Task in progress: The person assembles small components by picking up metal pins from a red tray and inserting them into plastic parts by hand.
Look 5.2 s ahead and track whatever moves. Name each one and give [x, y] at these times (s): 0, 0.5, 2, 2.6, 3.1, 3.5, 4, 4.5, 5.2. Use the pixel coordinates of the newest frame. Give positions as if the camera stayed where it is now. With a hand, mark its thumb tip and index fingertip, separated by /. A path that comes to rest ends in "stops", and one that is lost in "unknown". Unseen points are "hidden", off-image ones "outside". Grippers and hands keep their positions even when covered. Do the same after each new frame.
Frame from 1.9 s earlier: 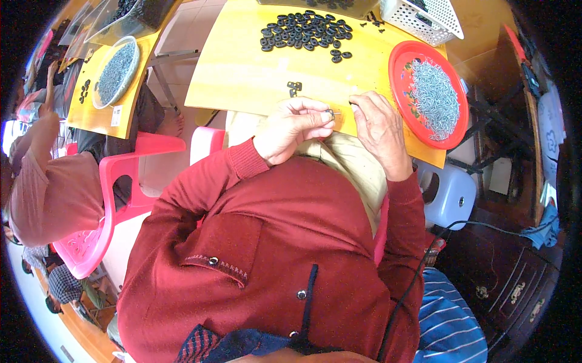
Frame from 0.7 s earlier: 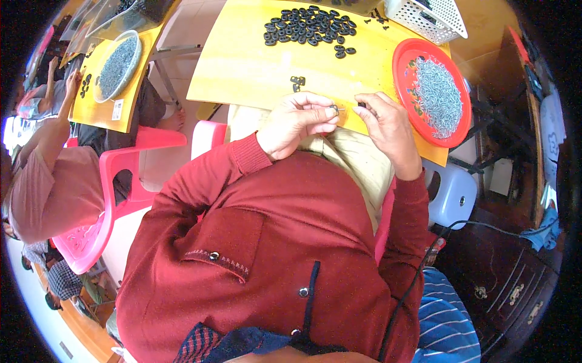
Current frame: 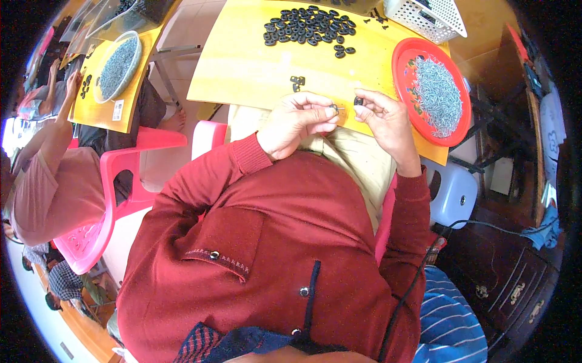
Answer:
black oval plastic shell: [358, 101] [351, 104] [343, 109] stops
right hand: [358, 110]/[356, 96] [352, 113]/[348, 98] [346, 118]/[339, 101] unknown

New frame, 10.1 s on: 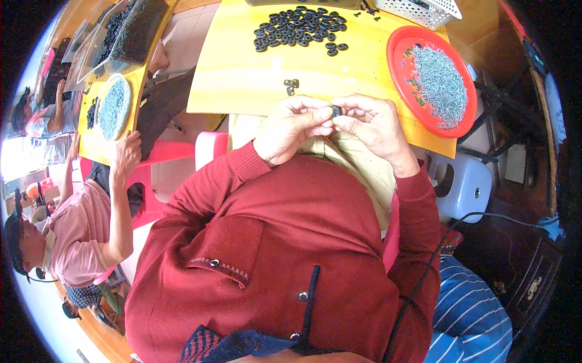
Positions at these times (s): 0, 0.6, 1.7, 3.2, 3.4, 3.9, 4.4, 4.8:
black oval plastic shell: [336, 112] [335, 112] [334, 111] [330, 114] [330, 115] [379, 67] hidden hidden
left hand: [322, 111]/[329, 107] [323, 112]/[329, 106] [322, 111]/[329, 107] [319, 114]/[320, 111] [320, 116]/[321, 113] [321, 110]/[325, 114] [331, 123]/[332, 123] [342, 156]/[341, 155]
right hand: [339, 119]/[333, 108] [338, 120]/[333, 109] [338, 119]/[330, 109] [333, 123]/[327, 108] [331, 124]/[327, 113] [379, 73]/[379, 63] [387, 14]/[388, 4] [309, 89]/[302, 79]

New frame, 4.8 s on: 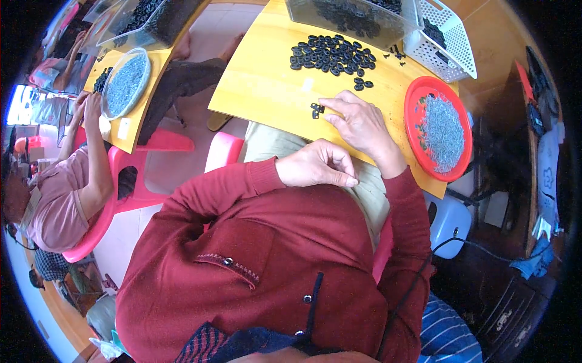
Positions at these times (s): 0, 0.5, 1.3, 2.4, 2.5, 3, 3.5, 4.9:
small black plastic insert: [321, 109] hidden hidden [348, 146] stops
thin metal pin: hidden hidden hidden hidden hidden hidden [423, 135] [352, 146]
left hand: [351, 183]/[350, 181] [350, 170]/[350, 170] [341, 144]/[348, 142] stops
right hand: [332, 116]/[327, 105] [342, 114]/[340, 110] [356, 152]/[356, 146] [426, 137]/[426, 130] [426, 136]/[426, 131] [427, 135]/[424, 133] [430, 140]/[427, 134] [358, 147]/[355, 147]

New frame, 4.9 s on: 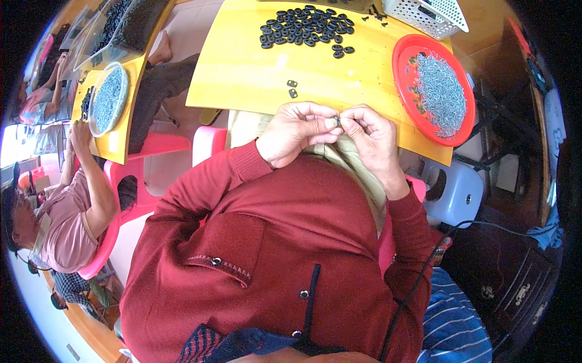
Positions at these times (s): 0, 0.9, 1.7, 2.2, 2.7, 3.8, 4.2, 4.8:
black oval plastic shell: [349, 50] [349, 50] [349, 50] [349, 50] [349, 50] [361, 77] [368, 79] [361, 85]
right hand: [346, 120]/[342, 120] [347, 122]/[345, 126] [348, 121]/[342, 124] [349, 118]/[346, 112] [358, 55]/[352, 45] [359, 83]/[359, 78] [367, 84]/[366, 78] [356, 93]/[355, 76]

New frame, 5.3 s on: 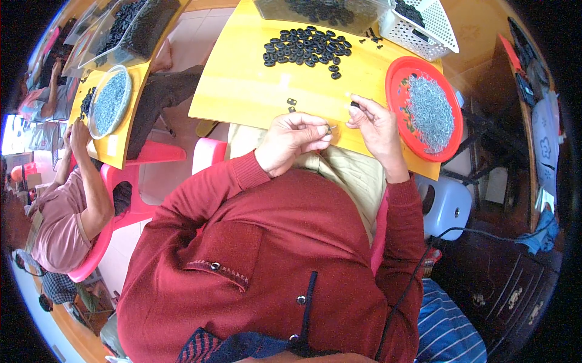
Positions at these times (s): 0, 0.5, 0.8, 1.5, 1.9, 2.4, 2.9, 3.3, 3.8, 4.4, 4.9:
black oval plastic shell: [355, 104] [355, 107] [353, 110] [344, 122] [342, 126] [341, 127] [341, 127] [341, 128] [338, 130] stops
right hand: [352, 109]/[350, 99] [353, 111]/[350, 102] [349, 116]/[349, 99] [344, 132]/[341, 114] [342, 135]/[338, 117] [341, 137]/[337, 119] [341, 137]/[337, 119] [341, 138]/[337, 120] [338, 140]/[334, 122] [337, 141]/[331, 124] [336, 141]/[331, 127]

